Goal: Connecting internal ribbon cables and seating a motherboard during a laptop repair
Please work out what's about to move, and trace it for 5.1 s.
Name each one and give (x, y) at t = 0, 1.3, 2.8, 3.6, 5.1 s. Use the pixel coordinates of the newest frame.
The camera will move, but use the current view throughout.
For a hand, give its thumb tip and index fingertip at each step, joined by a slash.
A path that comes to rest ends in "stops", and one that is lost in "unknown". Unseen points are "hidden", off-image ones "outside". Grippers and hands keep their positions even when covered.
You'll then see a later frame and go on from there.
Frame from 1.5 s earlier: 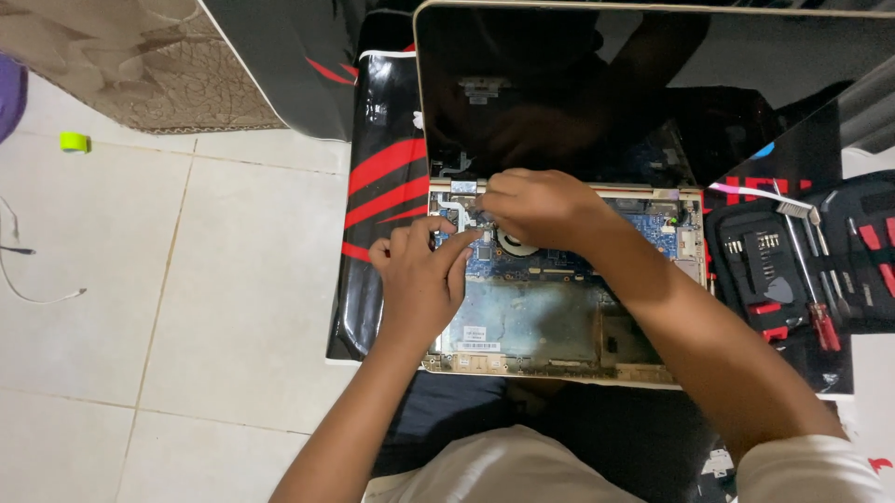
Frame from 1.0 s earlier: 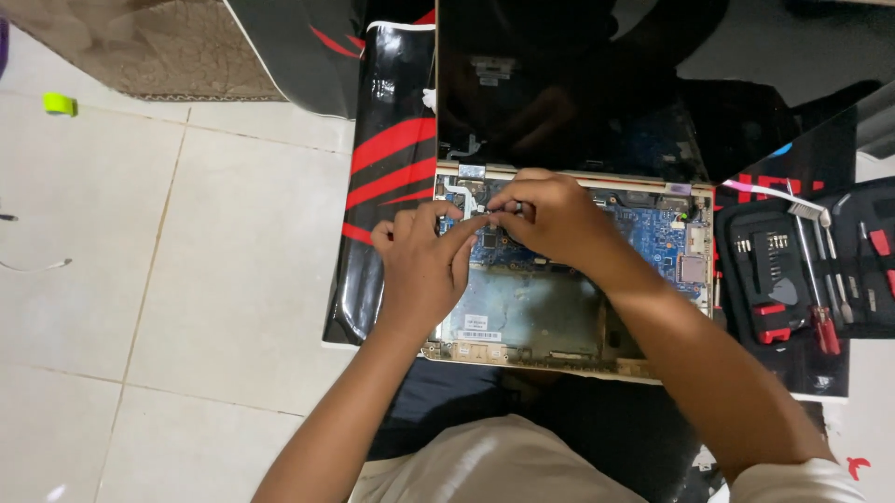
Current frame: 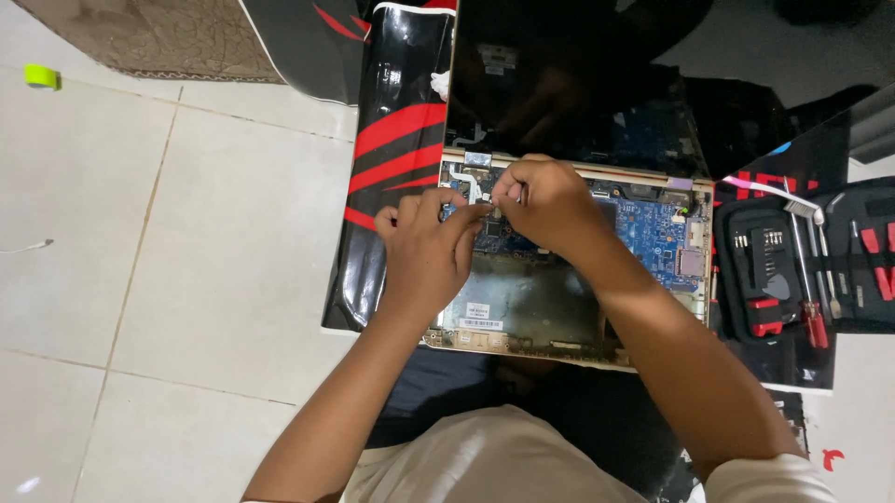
black and red precision screwdriver: (519, 193) (516, 185) hidden hidden (685, 400)
left hand: (477, 222)/(484, 212) (475, 224)/(482, 215) (492, 210)/(487, 209) (497, 223)/(509, 208) (379, 306)/(381, 303)
right hand: (502, 200)/(503, 202) (501, 211)/(502, 184) (514, 235)/(507, 228) (607, 368)/(619, 331) (665, 413)/(698, 382)

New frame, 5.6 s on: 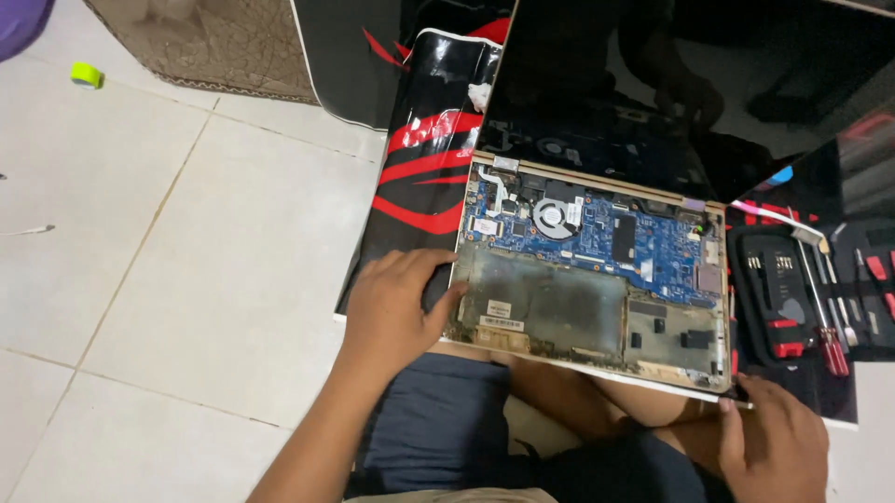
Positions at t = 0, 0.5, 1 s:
black and red precision screwdriver: (744, 405) (759, 409) (826, 412)
right hand: (730, 414)/(746, 386) (757, 424)/(759, 369) (831, 426)/(822, 406)

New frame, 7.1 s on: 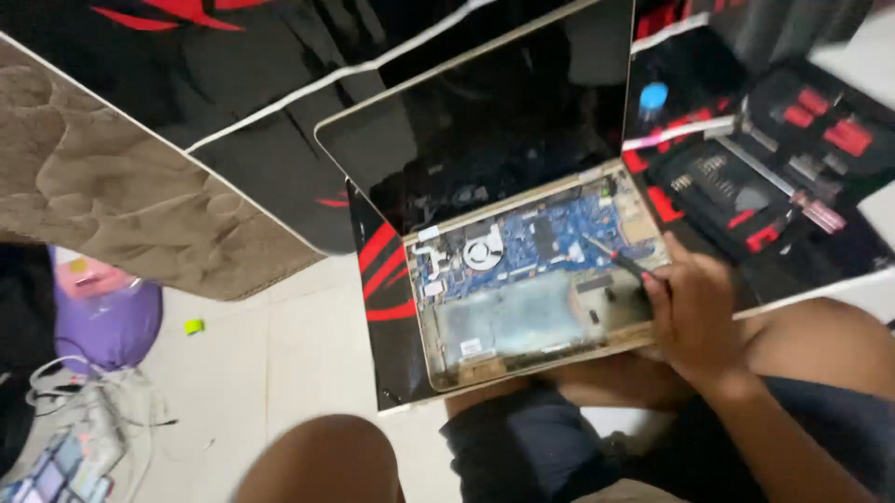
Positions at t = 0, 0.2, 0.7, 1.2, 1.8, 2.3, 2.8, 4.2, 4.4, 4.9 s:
black and red precision screwdriver: (629, 265) (629, 269) (615, 274) (628, 266) (643, 269) (514, 301) (491, 309) stops
white ribbon cable: (434, 257) (434, 257) (434, 257) (434, 257) (434, 257) (434, 257) (419, 237) stops
right hand: (649, 284)/(657, 274) (649, 283)/(657, 270) (632, 288)/(645, 283) (648, 286)/(649, 276) (678, 285)/(672, 264) (550, 318)/(539, 295) (419, 267)/(405, 252) (404, 263)/(406, 260) stops

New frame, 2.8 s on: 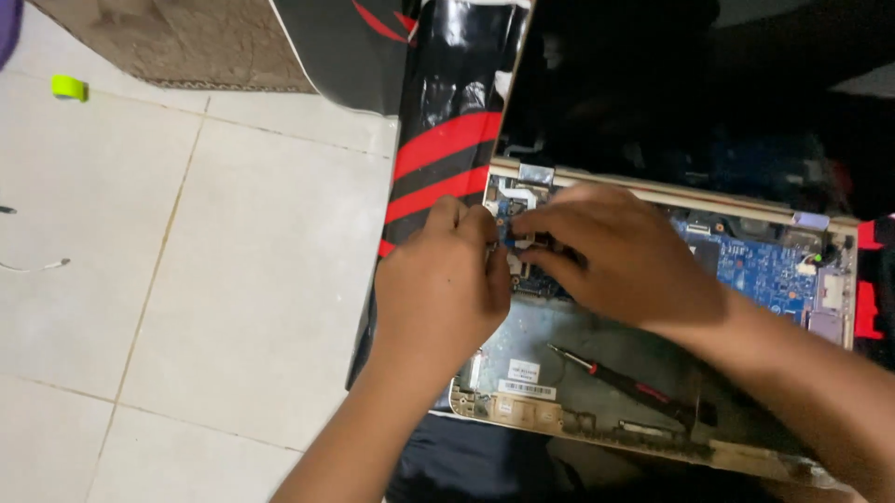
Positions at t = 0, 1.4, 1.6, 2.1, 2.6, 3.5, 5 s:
left hand: (492, 253)/(484, 237) (483, 265)/(479, 240) (483, 267)/(488, 242) (482, 269)/(489, 243) (480, 270)/(487, 243) stops
right hand: (533, 261)/(525, 230) (514, 242)/(513, 236) (505, 247)/(512, 235) (510, 239)/(510, 237) (508, 244)/(508, 251) (502, 248)/(503, 236) (509, 250)/(468, 214)

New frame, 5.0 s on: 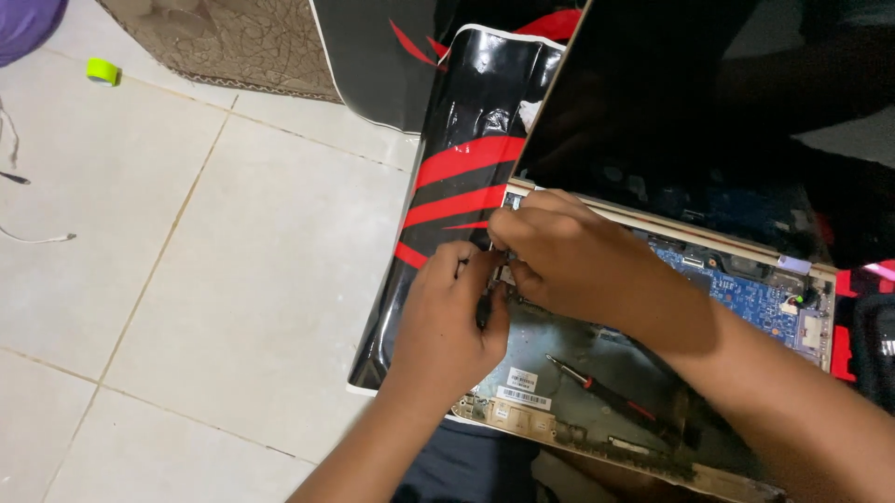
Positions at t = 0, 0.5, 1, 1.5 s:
right hand: (523, 265)/(489, 228) (515, 270)/(521, 253) stops

